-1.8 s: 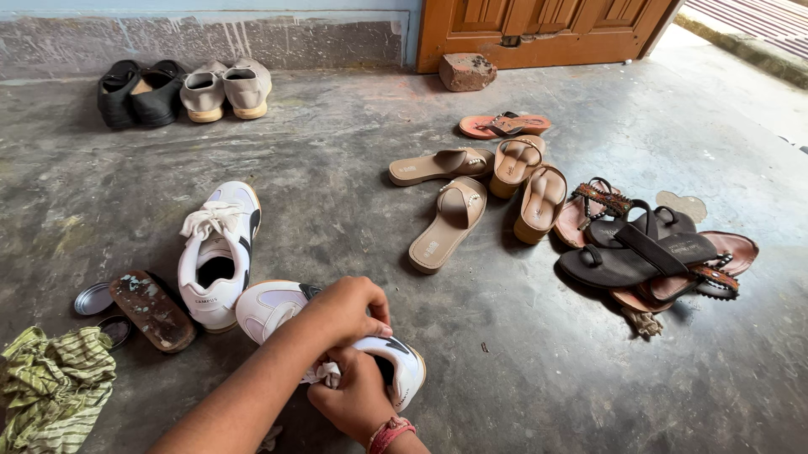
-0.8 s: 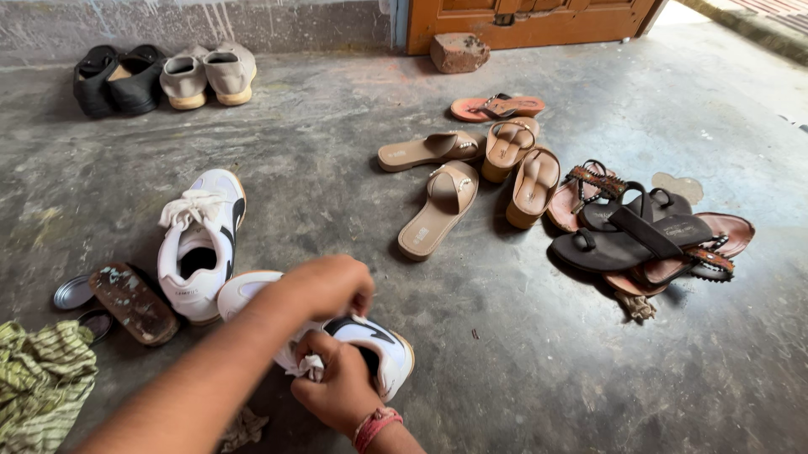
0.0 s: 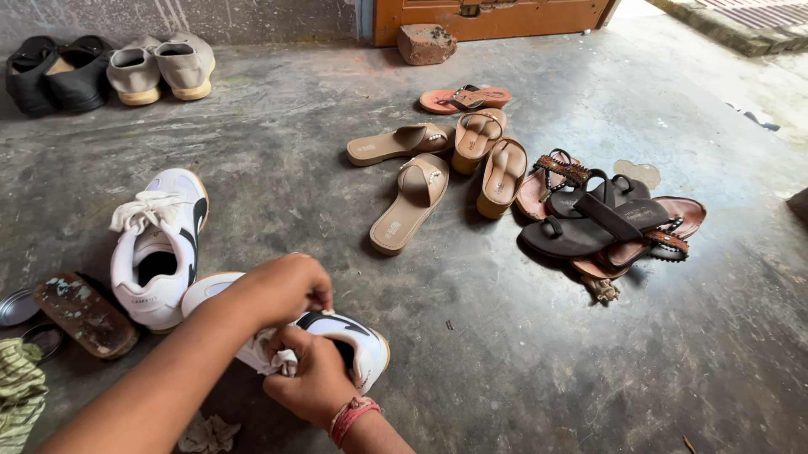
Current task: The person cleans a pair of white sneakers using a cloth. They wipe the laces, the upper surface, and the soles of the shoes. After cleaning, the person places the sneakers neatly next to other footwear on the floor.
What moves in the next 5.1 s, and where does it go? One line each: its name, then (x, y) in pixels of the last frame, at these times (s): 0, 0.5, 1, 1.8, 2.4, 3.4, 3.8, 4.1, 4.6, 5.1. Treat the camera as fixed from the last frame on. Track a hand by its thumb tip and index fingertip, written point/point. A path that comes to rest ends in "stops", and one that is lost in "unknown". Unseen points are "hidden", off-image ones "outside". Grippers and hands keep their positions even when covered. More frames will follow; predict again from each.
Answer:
white sneaker with black stripe: (293, 330) (298, 327) (296, 322) (293, 325) (295, 325) (283, 318) (290, 316) (288, 310) (283, 317) (287, 319)
small white cleaning wipe: (326, 310) (343, 314) (264, 314) (332, 315) (326, 318) hidden hidden hidden (366, 317) (299, 319)
left hand: (310, 305)/(327, 305) (321, 308)/(342, 309) (268, 306)/(272, 304) (329, 311)/(333, 309) (321, 318)/(327, 312) (383, 328)/(390, 328) (387, 325)/(393, 322) (380, 316)/(384, 315) (356, 310)/(364, 305) (256, 283)/(257, 274)
right hand: (275, 381)/(275, 358) (273, 377)/(269, 355) (275, 378)/(278, 359) (263, 368)/(268, 339) (278, 373)/(269, 347) (274, 374)/(274, 354) (273, 371)/(279, 356) (273, 372)/(278, 355) (265, 364)/(272, 344) (281, 351)/(281, 338)

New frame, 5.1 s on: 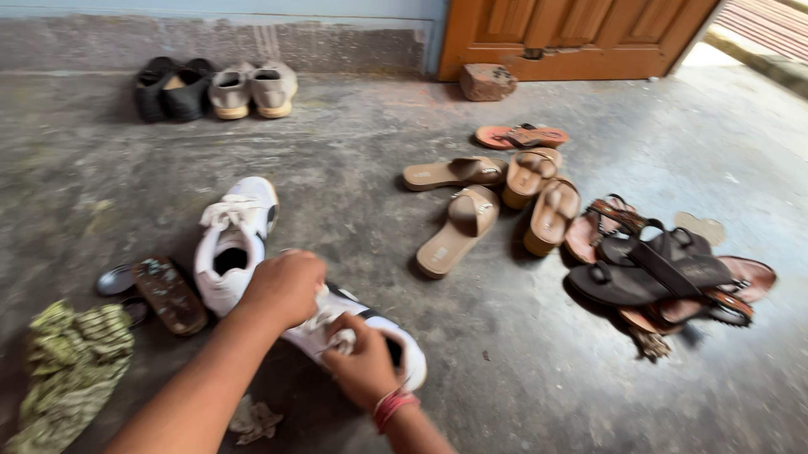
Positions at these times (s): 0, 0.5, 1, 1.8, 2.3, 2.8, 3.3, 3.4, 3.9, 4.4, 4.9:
white sneaker with black stripe: (338, 328) (338, 308) (345, 310) (348, 308) (358, 296) (368, 293) (363, 295) stops
small white cleaning wipe: (347, 330) (289, 324) (330, 333) (335, 320) (339, 312) (357, 284) (365, 309) (367, 314) (375, 339) (368, 332) hidden
left hand: (315, 291)/(317, 283) (284, 326)/(283, 326) (330, 343)/(329, 338) (321, 317)/(318, 313) (337, 314)/(337, 310) (354, 288)/(352, 283) (358, 316)/(357, 310) (353, 302)/(352, 297) (379, 349)/(374, 347) (370, 345)/(367, 340) (392, 354)/(391, 347)
right hand: (330, 357)/(330, 345) (347, 314)/(346, 298) (345, 315)/(342, 292) (352, 309)/(370, 303) (382, 262)/(378, 275) (382, 263)/(378, 278) (379, 272)/(367, 273) (379, 274)/(366, 275) (374, 273)/(363, 273) stops

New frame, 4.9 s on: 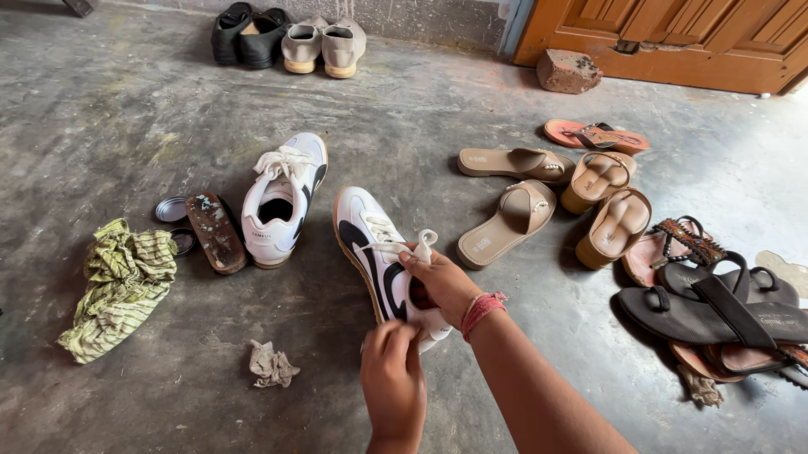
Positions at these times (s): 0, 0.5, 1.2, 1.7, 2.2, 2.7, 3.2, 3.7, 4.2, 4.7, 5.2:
white sneaker with black stripe: (386, 267) (379, 268) (376, 273) (372, 266) (372, 271) (369, 272) (362, 276) stops
small white cleaning wipe: hidden hidden (388, 342) (387, 307) hidden hidden hidden hidden hidden hidden hidden
left hand: (412, 335)/(412, 329) (413, 336)/(408, 328) (387, 346)/(382, 341) (385, 313)/(381, 308) (368, 299)/(363, 300) (368, 309)/(365, 303) (353, 311)/(350, 306) (345, 310)/(345, 306) (344, 312)/(341, 312) (348, 316)/(350, 316) (343, 299)/(341, 296)
right hand: (404, 251)/(393, 251) (397, 253)/(390, 253) (386, 258)/(379, 253) (382, 258)/(373, 254) (380, 260)/(372, 263) (374, 266)/(366, 268) (360, 267)/(353, 265) stops

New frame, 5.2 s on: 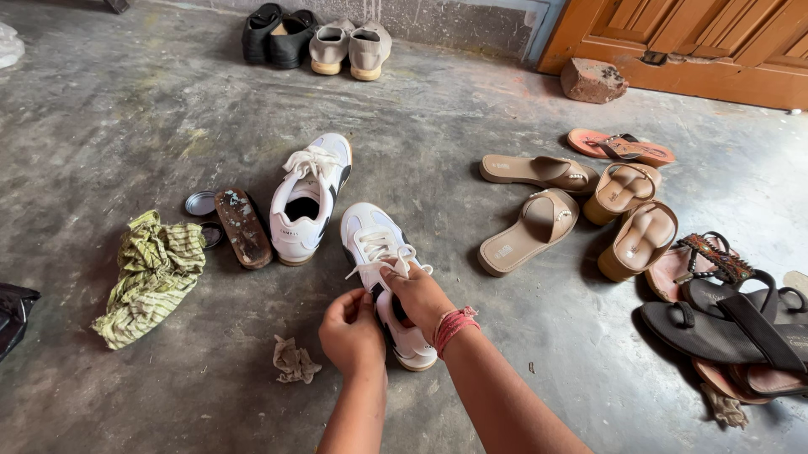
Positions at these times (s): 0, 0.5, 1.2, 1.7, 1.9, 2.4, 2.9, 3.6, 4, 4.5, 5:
white sneaker with black stripe: (384, 277) (383, 277) (384, 277) (384, 279) (392, 278) (411, 268) (409, 270) (415, 271) (417, 277) (415, 275) (411, 273)
small white cleaning wipe: hidden hidden (387, 334) (390, 342) (385, 332) (429, 348) (421, 306) (409, 249) (391, 231) (371, 224) (375, 236)
left hand: (366, 297)/(365, 294) (369, 310)/(371, 308) (386, 336)/(389, 334) (390, 344)/(393, 343) (385, 330)/(388, 329) (423, 330)/(417, 326) (406, 285)/(405, 286) (404, 248)/(402, 250) (385, 219)/(383, 219) (370, 213)/(366, 214) (372, 239)/(367, 240)
right hand: (385, 269)/(379, 270) (385, 268)/(378, 269) (383, 268)/(379, 271) (377, 275)/(380, 280) (392, 281)/(396, 255) (436, 258)/(431, 256) (432, 261)/(434, 251) (430, 266)/(426, 252) stops

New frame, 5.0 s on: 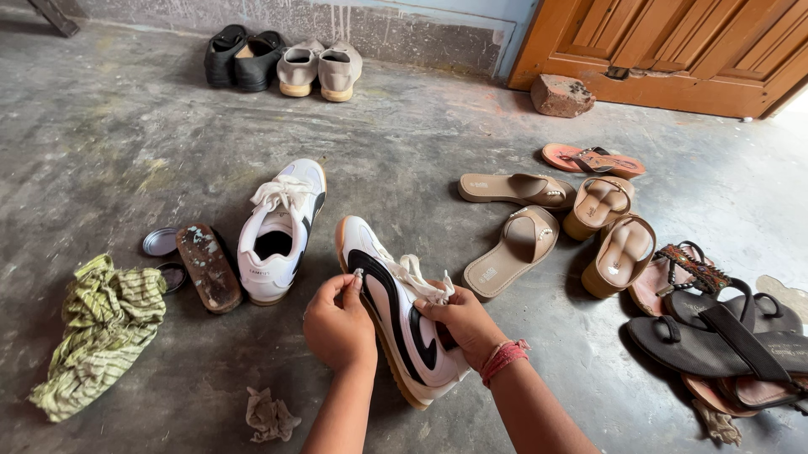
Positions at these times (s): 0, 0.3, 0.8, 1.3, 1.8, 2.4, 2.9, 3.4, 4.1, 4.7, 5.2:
white sneaker with black stripe: (399, 310) (401, 309) (396, 310) (376, 313) (363, 324) (366, 330) (363, 300) (373, 224) (376, 203) (384, 209) (383, 218)
small white cleaning wipe: (357, 274) (354, 266) (367, 308) (352, 341) (338, 371) (323, 365) (278, 283) (341, 162) hidden hidden (382, 141)
left hand: (355, 278)/(350, 279) (350, 270)/(348, 266) (368, 318)/(369, 310) (374, 381)/(378, 375) (330, 378)/(327, 374) (323, 372)/(319, 365) (280, 290)/(275, 285) (337, 174)/(333, 154) (375, 185)/(375, 150) (387, 178)/(388, 150) (376, 159)/(382, 135)
right hand: (416, 303)/(413, 285) (418, 304)/(411, 286) (409, 306)/(405, 286) (388, 314)/(385, 289) (400, 335)/(394, 297) (403, 412)/(407, 376) (356, 289)/(366, 282) (402, 176)/(377, 182) (406, 167)/(382, 163) (409, 173)/(389, 167) (400, 178)/(385, 169)

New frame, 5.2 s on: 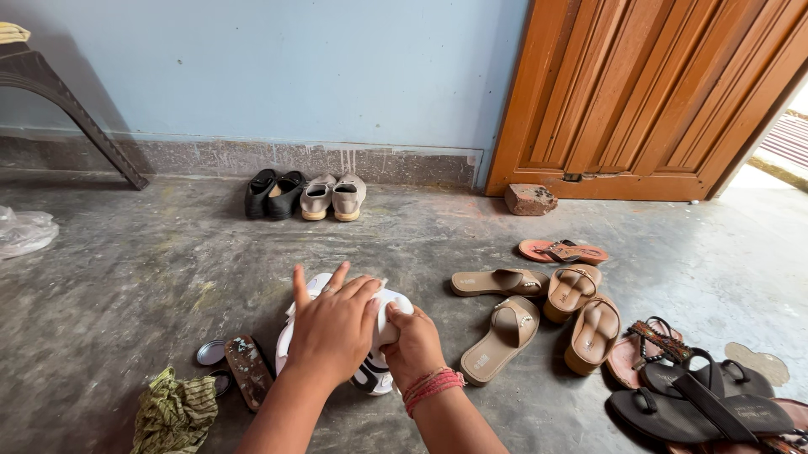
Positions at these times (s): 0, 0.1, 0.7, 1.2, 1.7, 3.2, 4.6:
white sneaker with black stripe: (381, 333) (379, 332) (384, 324) (387, 323) (381, 327) (363, 342) (375, 357)
small white cleaning wipe: (376, 282) (371, 280) (363, 311) (362, 315) hidden (336, 297) hidden
left hand: (372, 297)/(377, 277) (368, 305)/(372, 280) (380, 364)/(364, 316) (371, 343)/(360, 321) (356, 346)/(355, 339) (332, 296)/(335, 296) (303, 401)/(299, 389)
right hand: (392, 302)/(381, 296) (390, 303)/(382, 295) (414, 291)/(404, 290) (416, 293)/(406, 290) (426, 291)/(401, 295) (374, 306)/(367, 311) (376, 416)/(364, 402)

